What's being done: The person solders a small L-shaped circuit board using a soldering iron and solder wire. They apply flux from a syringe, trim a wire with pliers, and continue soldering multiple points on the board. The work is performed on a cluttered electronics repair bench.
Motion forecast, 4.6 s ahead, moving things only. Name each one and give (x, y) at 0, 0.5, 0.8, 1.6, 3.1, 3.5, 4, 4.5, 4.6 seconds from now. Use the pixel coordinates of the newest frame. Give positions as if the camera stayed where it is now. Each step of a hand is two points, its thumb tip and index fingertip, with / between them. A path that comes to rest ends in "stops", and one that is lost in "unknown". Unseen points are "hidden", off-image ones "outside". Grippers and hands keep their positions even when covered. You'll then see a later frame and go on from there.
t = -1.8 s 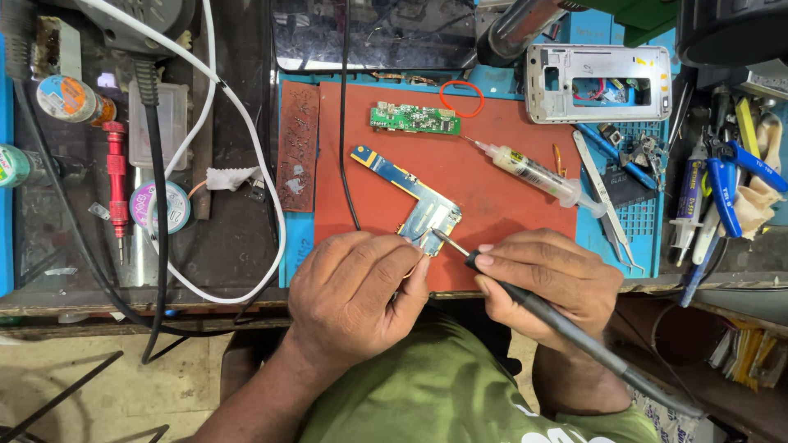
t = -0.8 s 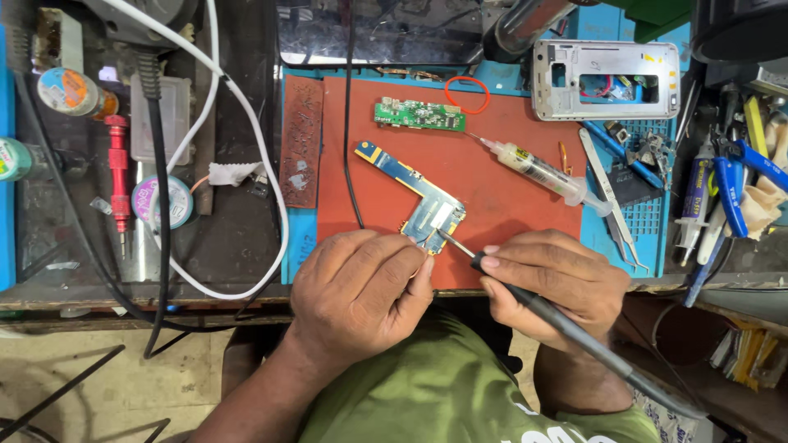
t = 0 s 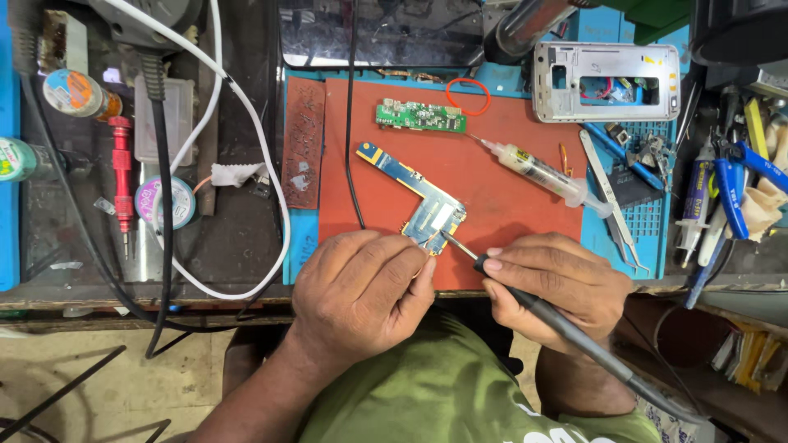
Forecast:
left hand: (427, 259)/(419, 253) (428, 260)/(420, 252) (427, 261)/(420, 255) (426, 257)/(420, 251) (431, 257)/(419, 254) (436, 261)/(420, 256) (445, 264)/(420, 252) (442, 258)/(423, 247) (439, 257)/(422, 249)

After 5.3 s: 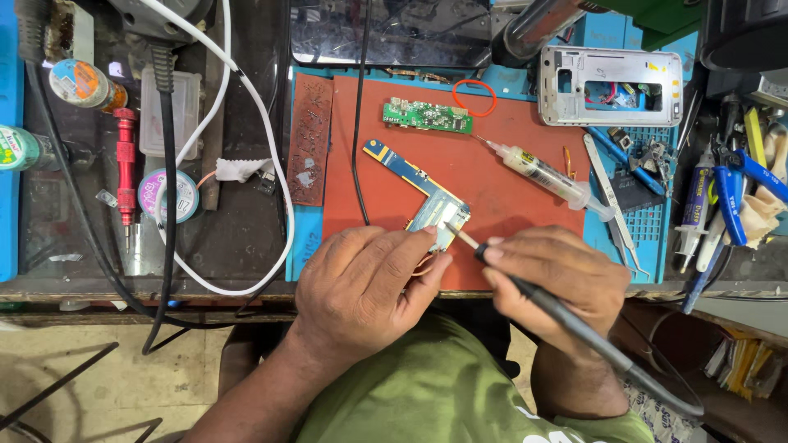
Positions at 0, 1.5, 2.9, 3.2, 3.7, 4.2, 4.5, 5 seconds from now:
left hand: (442, 256)/(426, 231) (435, 257)/(426, 247) (437, 257)/(426, 240) (440, 259)/(430, 240) (440, 257)/(426, 237) (442, 259)/(425, 223) (439, 259)/(425, 221) (439, 257)/(423, 215)

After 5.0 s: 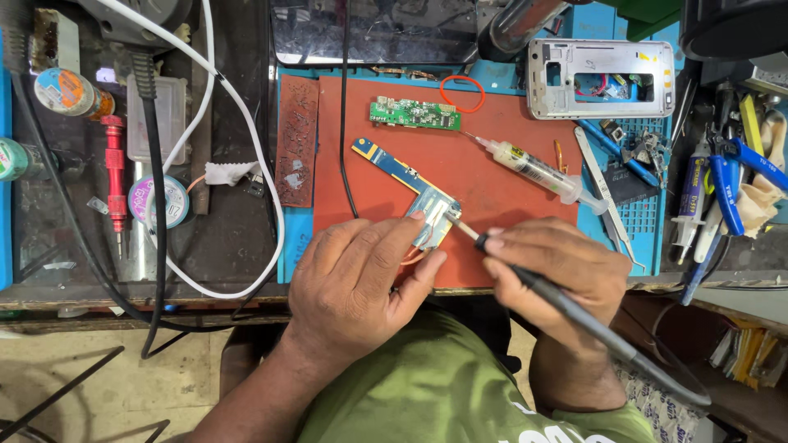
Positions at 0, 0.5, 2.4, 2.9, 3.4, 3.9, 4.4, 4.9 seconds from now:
blue spool of copper solder wick: (405, 267) (404, 267) (330, 280) (330, 278) (336, 288) (357, 301) (401, 275) (428, 304)
blue-handled cutting pliers: (736, 172) (736, 172) (736, 172) (736, 172) (736, 172) (701, 164) (736, 279) (486, 325)
left hand: (433, 254)/(415, 213) (434, 254)/(414, 213) (365, 238)/(361, 237) (362, 241)/(362, 238) (374, 242)/(375, 240) (402, 258)/(398, 255) (400, 278)/(396, 285) (425, 307)/(421, 316)

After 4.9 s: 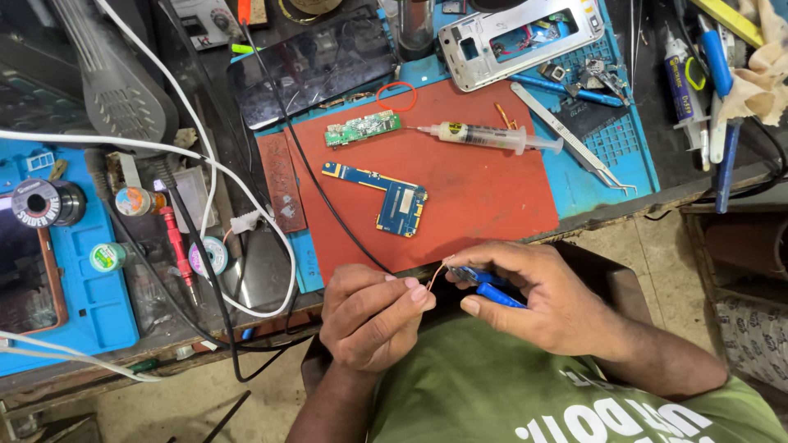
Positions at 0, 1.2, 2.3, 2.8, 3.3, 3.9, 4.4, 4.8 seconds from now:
blue spool of copper solder wick: (432, 281) (440, 281) (427, 340) (420, 346) (372, 323) hidden hidden hidden
blue-handled cutting pliers: (490, 285) (521, 275) (704, 59) stops
clear flux syringe: (488, 137) (488, 137) (488, 137) (488, 137) (483, 135) (513, 198) (494, 203) (495, 203)
left hand: (434, 285)/(423, 291) (446, 289)/(432, 290) (476, 348)/(462, 334) (479, 344)/(465, 329) (407, 276)/(393, 279) (412, 246)/(401, 245) stops
right hand: (467, 309)/(450, 269) (505, 273)/(504, 250) (494, 322)/(481, 305) (488, 338)/(489, 321) (509, 156)/(508, 133) (543, 204)/(563, 188) (537, 192)/(563, 187) (540, 190)/(565, 189)

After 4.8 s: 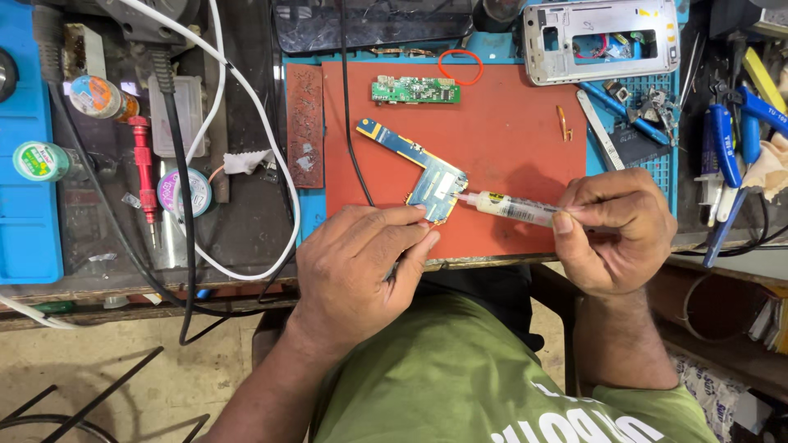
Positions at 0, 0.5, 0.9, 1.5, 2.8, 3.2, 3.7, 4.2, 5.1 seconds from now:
black and grey soldering iron: hidden hidden hidden hidden hidden (588, 248) (578, 275) (558, 294) (553, 291)
clear flux syringe: (522, 210) (521, 211) (523, 203) (529, 204) (567, 139) stops
left hand: (431, 236)/(420, 232) (432, 236)/(421, 231) (430, 237)/(419, 233) (431, 235)/(420, 230) (417, 218)/(411, 224) (425, 220)/(420, 219) (427, 218)/(421, 215) (427, 221)/(420, 217) (444, 225)/(433, 217)

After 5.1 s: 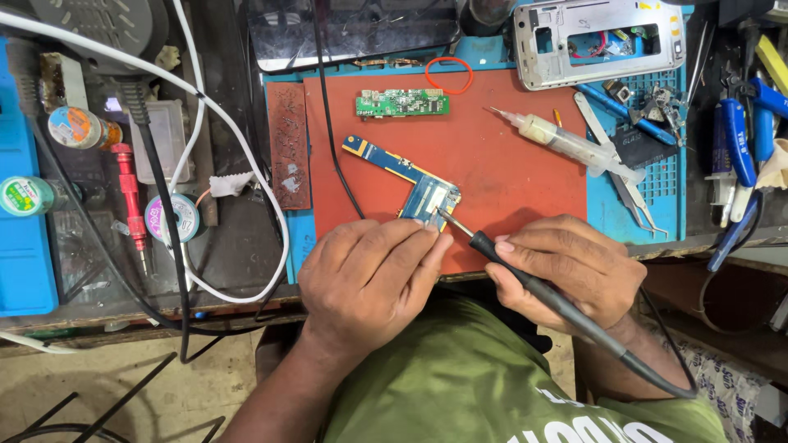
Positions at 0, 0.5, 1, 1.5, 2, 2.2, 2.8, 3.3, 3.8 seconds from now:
black and grey soldering iron: (557, 302) (565, 292) (570, 295) (566, 298) (571, 292) (574, 289) (575, 285) (573, 284) (577, 278)
blue spool of copper solder wick: hidden hidden hidden hidden (425, 281) (406, 287) (402, 279) stops
left hand: (440, 237)/(428, 231) (438, 275)/(448, 258) (447, 279)/(444, 271) (449, 278)/(445, 264) (458, 277)/(437, 242) (466, 281)/(423, 233) (474, 281)/(409, 206) (470, 275)/(406, 201) (468, 274)/(406, 199)
right hand: (491, 263)/(509, 244) (496, 263)/(511, 237) (499, 263)/(514, 238) (497, 266)/(511, 241) (500, 259)/(517, 234) (503, 253)/(518, 230) (509, 248)/(522, 226) stops

